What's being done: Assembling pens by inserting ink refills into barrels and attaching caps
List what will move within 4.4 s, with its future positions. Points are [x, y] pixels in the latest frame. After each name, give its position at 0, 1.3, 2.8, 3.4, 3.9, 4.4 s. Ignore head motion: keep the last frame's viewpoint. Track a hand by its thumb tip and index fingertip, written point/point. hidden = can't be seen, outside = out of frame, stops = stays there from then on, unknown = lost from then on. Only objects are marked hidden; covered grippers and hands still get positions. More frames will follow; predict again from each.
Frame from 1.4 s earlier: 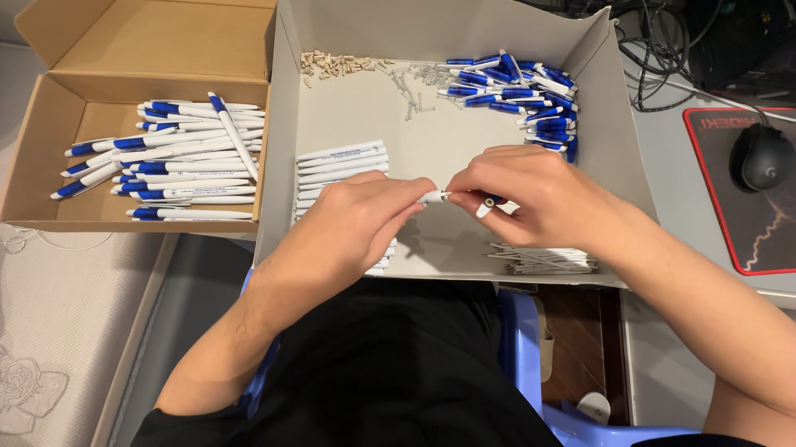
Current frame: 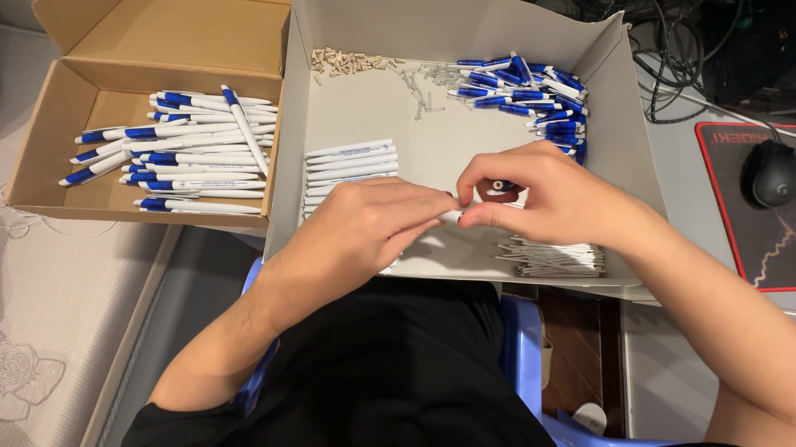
white pen barrel: [438, 214] [411, 155] [419, 174] [418, 161] [416, 170] [418, 172]
blue pen cap with white clip: [501, 187] [495, 152] [480, 169] [472, 162] [463, 173] [466, 173]
left hand: [437, 226]/[455, 210] [430, 163]/[430, 150] [441, 178]/[443, 173] [436, 159]/[434, 167] [443, 177]/[447, 170] [450, 187]/[452, 169]
right hand: [459, 222]/[467, 208] [481, 165]/[480, 148] [469, 173]/[458, 155] [474, 172]/[470, 156] [473, 160]/[477, 202] [477, 160]/[476, 183]

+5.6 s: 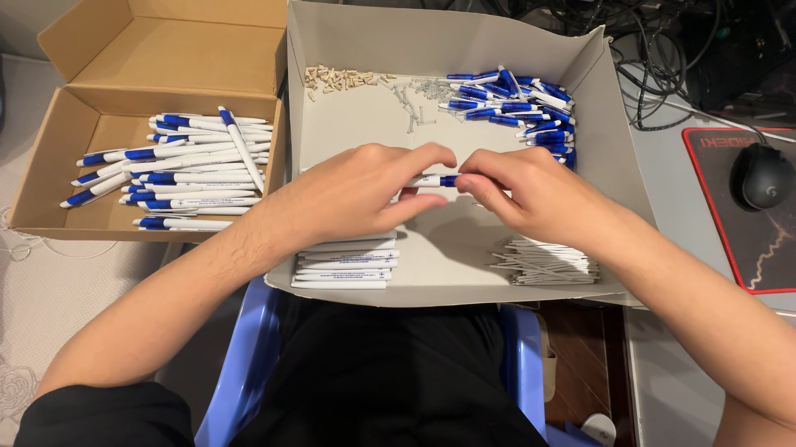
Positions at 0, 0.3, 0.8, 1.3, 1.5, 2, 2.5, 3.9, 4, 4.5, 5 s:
white pen barrel: [410, 181] [411, 178] [412, 180] [414, 179] [413, 180] [410, 181] [417, 174] [212, 135] [225, 140] hidden hidden
blue pen cap with white clip: [454, 181] [460, 176] [456, 181] [457, 180] [456, 180] [453, 181] [460, 175] [147, 117] [166, 124] hidden hidden
thin white ink refill: hidden hidden hidden hidden hidden hidden hidden [491, 212] [490, 210] [498, 195] [497, 189]
left hand: [439, 196]/[439, 177] [434, 183]/[431, 183] [436, 185]/[435, 180] [435, 185]/[430, 188] [439, 201]/[439, 180] [434, 195]/[431, 185] [419, 179]/[453, 151] [181, 121]/[163, 120] [190, 128]/[166, 116] [339, 81]/[349, 87] [403, 113]/[411, 125]
right hand: [467, 176]/[470, 192] [463, 185]/[456, 175] [465, 187]/[457, 175] [464, 187]/[461, 181] [466, 173]/[473, 188] [466, 175]/[471, 195] [469, 169]/[477, 195] [509, 207]/[515, 221] [508, 212]/[512, 218] [495, 198]/[502, 196] [497, 194]/[503, 187]

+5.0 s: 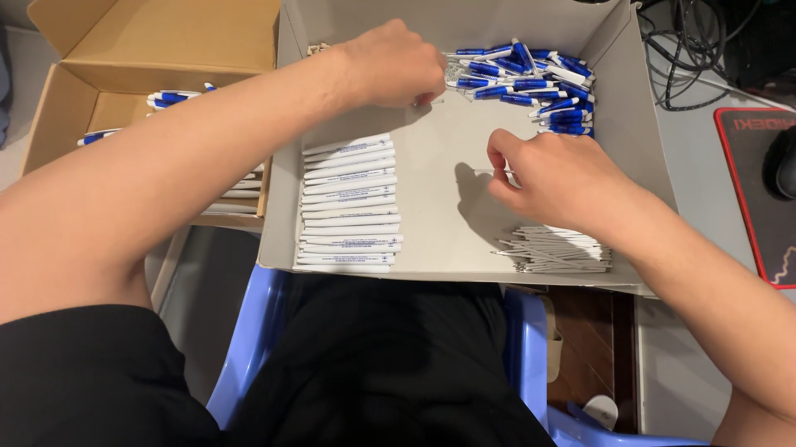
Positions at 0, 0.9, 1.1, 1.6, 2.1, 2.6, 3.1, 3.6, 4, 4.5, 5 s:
thin white ink refill: [504, 173] [509, 151] [515, 139] [500, 128] [494, 138] [493, 141] [494, 144] [497, 149] [496, 146] [497, 141] [506, 131]
small metal spring: hidden hidden [448, 86] [455, 121] [457, 131] [459, 135] [460, 141] [468, 148] [466, 147] [466, 139] [472, 126]
white pen barrel: [346, 143] [346, 143] [346, 143] [346, 143] [346, 143] [346, 143] [346, 143] [346, 143] [345, 145] [356, 131] [421, 132]
left hand: [407, 89]/[415, 103] [424, 79]/[423, 96] [439, 80]/[437, 84] [444, 121]/[436, 131] [445, 128]/[431, 135] [446, 134]/[431, 140] [457, 157]/[453, 131] [345, 118]/[342, 124] [344, 124]/[348, 138] [354, 130]/[352, 128] [422, 134]/[427, 129]
right hand: [503, 178]/[509, 171] [512, 157]/[511, 152] [517, 148]/[511, 144] [508, 137]/[490, 137] [497, 145]/[478, 143] [493, 146]/[478, 146] [491, 147]/[477, 144] [496, 156]/[491, 153] [491, 151]/[492, 150] [495, 145]/[492, 147] [501, 140]/[503, 138]

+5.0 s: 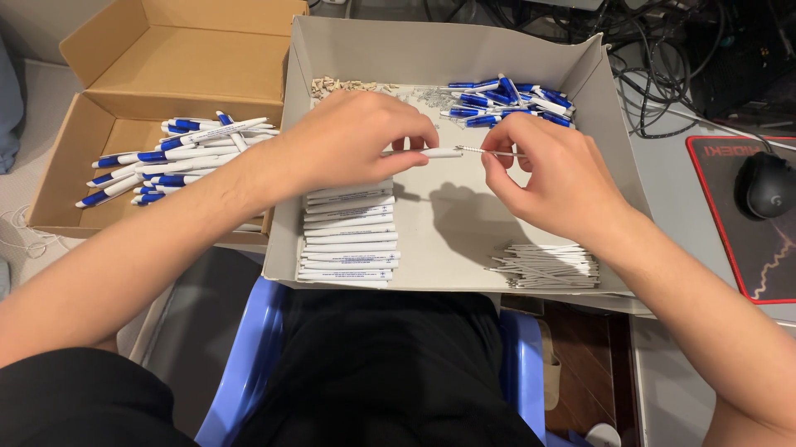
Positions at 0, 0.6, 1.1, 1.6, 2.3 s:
thin white ink refill: [498, 153] [478, 155] hidden hidden hidden
white pen barrel: [420, 154] [419, 154] [426, 146] [392, 87] [390, 103]
left hand: [421, 155]/[426, 152] [418, 153]/[421, 155] [425, 150]/[428, 148] [384, 101]/[417, 54] [385, 110]/[411, 71]
right hand: [493, 161]/[495, 160] [483, 156]/[479, 155] [482, 142]/[447, 109] [524, 212]/[535, 212] [496, 159]/[502, 164]

